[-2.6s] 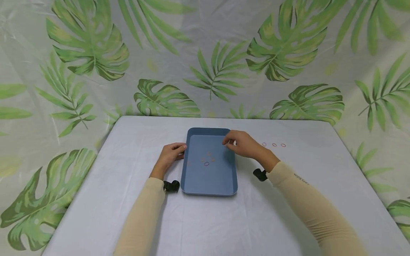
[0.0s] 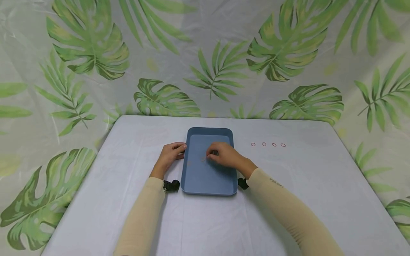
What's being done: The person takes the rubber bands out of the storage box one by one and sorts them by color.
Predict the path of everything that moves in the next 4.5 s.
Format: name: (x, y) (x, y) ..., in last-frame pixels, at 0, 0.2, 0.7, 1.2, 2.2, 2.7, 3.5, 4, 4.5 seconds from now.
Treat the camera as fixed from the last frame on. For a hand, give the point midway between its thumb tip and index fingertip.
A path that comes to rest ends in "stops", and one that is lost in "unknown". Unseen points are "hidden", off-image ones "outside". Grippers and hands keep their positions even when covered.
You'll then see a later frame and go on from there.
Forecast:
red rubber band: (208, 159) (209, 156) (216, 148) (231, 141) (265, 135) (283, 143) (291, 144) stops
right hand: (210, 157) (211, 155) (218, 147) (232, 141) (266, 133) (285, 139) (294, 143) stops

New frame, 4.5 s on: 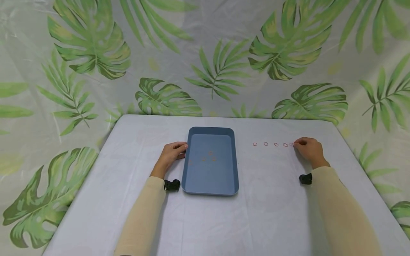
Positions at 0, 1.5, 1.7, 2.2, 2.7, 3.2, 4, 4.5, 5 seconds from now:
orange rubber band: (214, 159) (214, 159) (214, 159) (214, 159) (214, 158) (214, 158) (221, 151) (242, 148) (256, 149)
right hand: (296, 144) (230, 144) (222, 151) (218, 157) (216, 157) (216, 155) (222, 150) (242, 145) (257, 146)

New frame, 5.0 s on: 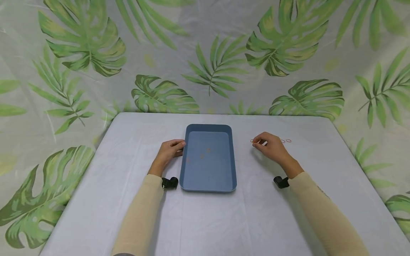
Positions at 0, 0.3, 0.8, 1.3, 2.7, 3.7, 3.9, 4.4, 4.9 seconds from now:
right hand: (255, 143) (259, 144) (256, 148) (255, 149) (235, 143) (211, 141) (212, 144) (212, 147) (211, 149)

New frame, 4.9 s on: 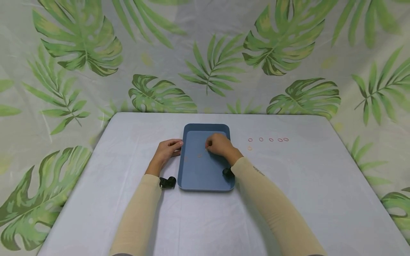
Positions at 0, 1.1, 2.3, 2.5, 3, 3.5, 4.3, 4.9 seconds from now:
orange rubber band: (207, 149) (223, 141) (259, 147) (257, 148) (258, 149) stops
right hand: (209, 148) (225, 139) (261, 145) (261, 145) (261, 147) (261, 145) (240, 138) (212, 137)

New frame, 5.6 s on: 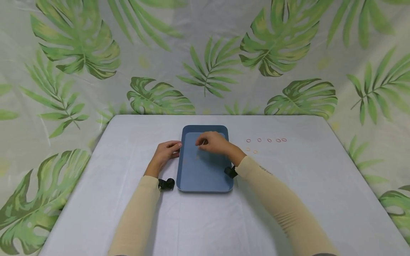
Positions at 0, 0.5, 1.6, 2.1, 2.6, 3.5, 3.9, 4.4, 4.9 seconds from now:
orange rubber band: (199, 157) (199, 157) (198, 156) (198, 155) (206, 146) (249, 147) (265, 148) stops
right hand: (200, 146) (201, 149) (201, 156) (201, 154) (208, 146) (250, 145) (268, 146) stops

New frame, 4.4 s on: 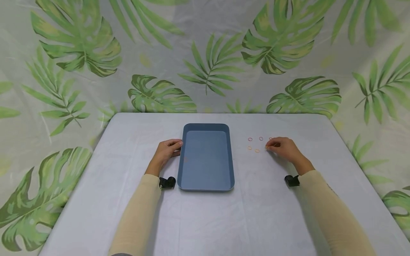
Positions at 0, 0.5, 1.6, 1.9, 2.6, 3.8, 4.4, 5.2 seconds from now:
orange rubber band: (185, 160) (185, 160) (185, 160) (185, 160) (185, 160) (186, 159) (187, 159) (203, 147)
right hand: (269, 147) (268, 147) (251, 138) (239, 138) (209, 139) (189, 157) (190, 159) (205, 146)

